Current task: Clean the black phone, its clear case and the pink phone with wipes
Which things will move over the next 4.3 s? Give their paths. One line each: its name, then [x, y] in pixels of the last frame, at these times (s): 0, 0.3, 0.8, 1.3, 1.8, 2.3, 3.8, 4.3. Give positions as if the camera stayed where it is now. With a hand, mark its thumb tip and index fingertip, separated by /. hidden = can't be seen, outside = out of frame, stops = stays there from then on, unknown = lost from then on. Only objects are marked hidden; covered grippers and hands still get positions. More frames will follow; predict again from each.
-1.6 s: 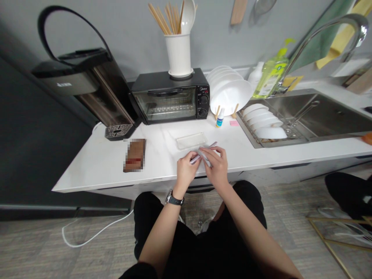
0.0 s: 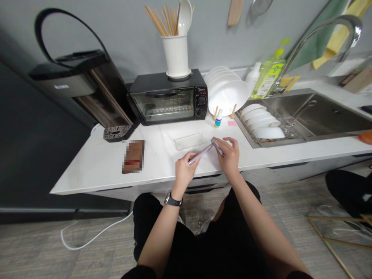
white wipe: [217, 148] [197, 163] [217, 148] [195, 166] [216, 149] [194, 167] [219, 149] [213, 154]
left hand: [199, 158]/[199, 155] [195, 159]/[197, 157] [199, 158]/[199, 155] [194, 160]/[197, 158] [200, 158]/[199, 155] [194, 161]/[198, 156] [199, 159]/[199, 155] [204, 150]/[202, 147]
right hand: [216, 146]/[212, 139] [200, 162]/[191, 154] [216, 148]/[210, 140] [197, 165]/[188, 157] [216, 150]/[209, 142] [196, 168]/[188, 158] [218, 147]/[212, 141] [211, 153]/[205, 148]

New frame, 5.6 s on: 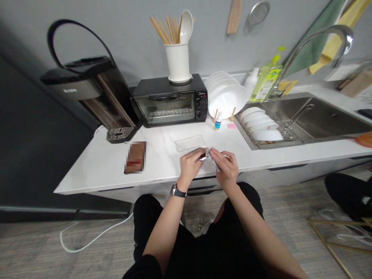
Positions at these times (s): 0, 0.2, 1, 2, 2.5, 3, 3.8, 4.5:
white wipe: [210, 155] [211, 155] [210, 158] [214, 157] [203, 160] [206, 160] [205, 159] [213, 157]

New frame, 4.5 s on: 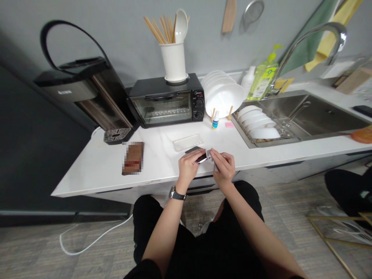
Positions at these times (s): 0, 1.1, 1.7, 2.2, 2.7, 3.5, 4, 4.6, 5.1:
pink phone: [198, 154] [198, 154] [197, 154] [199, 154] [198, 154] [200, 155] [206, 150] [203, 153] [203, 152]
white wipe: [210, 157] [205, 158] [209, 157] [195, 162] [210, 158] [214, 158] [228, 152] [223, 147] [193, 162]
left hand: [200, 157]/[207, 152] [199, 157]/[208, 153] [200, 157]/[208, 153] [198, 158]/[207, 153] [199, 157]/[207, 153] [201, 157]/[208, 154] [204, 155]/[200, 151] [199, 158]/[198, 155] [192, 159]/[197, 163]
right hand: [215, 161]/[211, 154] [211, 164]/[206, 157] [214, 161]/[209, 154] [201, 168]/[199, 162] [213, 161]/[210, 154] [215, 159]/[211, 152] [221, 149]/[221, 154] [220, 148]/[217, 142] [203, 165]/[187, 155]

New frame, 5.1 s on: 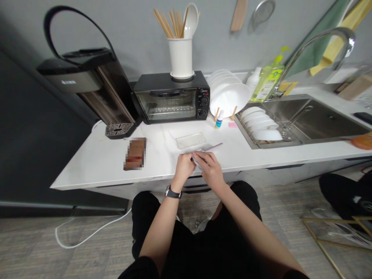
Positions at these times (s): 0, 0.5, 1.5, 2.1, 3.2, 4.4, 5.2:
white wipe: [196, 160] [216, 153] [198, 162] [220, 150] [215, 153] [198, 163] [213, 153]
left hand: [195, 157]/[199, 161] [202, 157]/[204, 154] [196, 158]/[199, 162] [202, 157]/[204, 153] [202, 157]/[204, 154] [194, 158]/[197, 164] [202, 157]/[203, 156]
right hand: [206, 164]/[192, 153] [221, 158]/[210, 144] [208, 163]/[195, 152] [227, 156]/[216, 141] [221, 160]/[210, 144] [207, 166]/[194, 153] [220, 160]/[208, 144]

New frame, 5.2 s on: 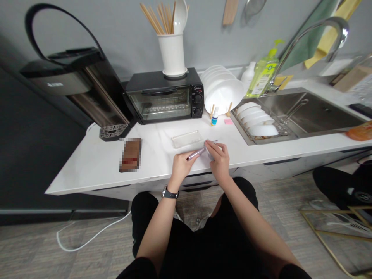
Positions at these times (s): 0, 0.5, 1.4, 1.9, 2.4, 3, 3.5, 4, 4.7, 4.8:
pink phone: [202, 150] [202, 151] [202, 150] [202, 151] [202, 149] [201, 150] [201, 151] [191, 145] [198, 151] [198, 153]
white wipe: [209, 151] [206, 154] [200, 158] [216, 148] [195, 162] [204, 154] [209, 152] [219, 147] [215, 155] [215, 155]
left hand: [197, 155]/[199, 155] [198, 156]/[199, 155] [195, 156]/[197, 161] [198, 156]/[199, 152] [191, 157]/[193, 164] [196, 156]/[197, 157] [197, 155]/[197, 156] [189, 145]/[183, 146] [202, 151]/[203, 146] [202, 152]/[204, 147]
right hand: [215, 158]/[202, 143] [215, 159]/[201, 145] [209, 162]/[194, 149] [223, 155]/[211, 138] [204, 164]/[189, 151] [211, 161]/[198, 145] [217, 158]/[204, 142] [224, 155]/[215, 140] [218, 155]/[211, 143] [218, 155]/[210, 144]

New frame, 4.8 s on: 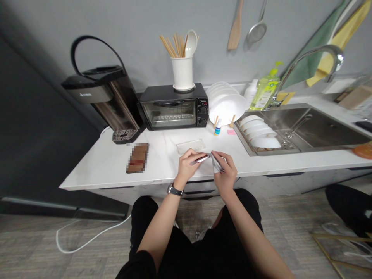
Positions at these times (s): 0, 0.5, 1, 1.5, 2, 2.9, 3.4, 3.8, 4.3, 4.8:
white wipe: [216, 162] [210, 164] [204, 166] [212, 162] [203, 168] [205, 166] [212, 163] [206, 165] [204, 167] [210, 164]
right hand: [219, 162]/[212, 151] [216, 167]/[205, 156] [212, 168]/[201, 158] [220, 164]/[210, 154] [207, 167]/[201, 160] [208, 166]/[202, 159] [214, 162]/[208, 155] [209, 164]/[203, 157] [207, 165]/[202, 159] [216, 161]/[212, 151]

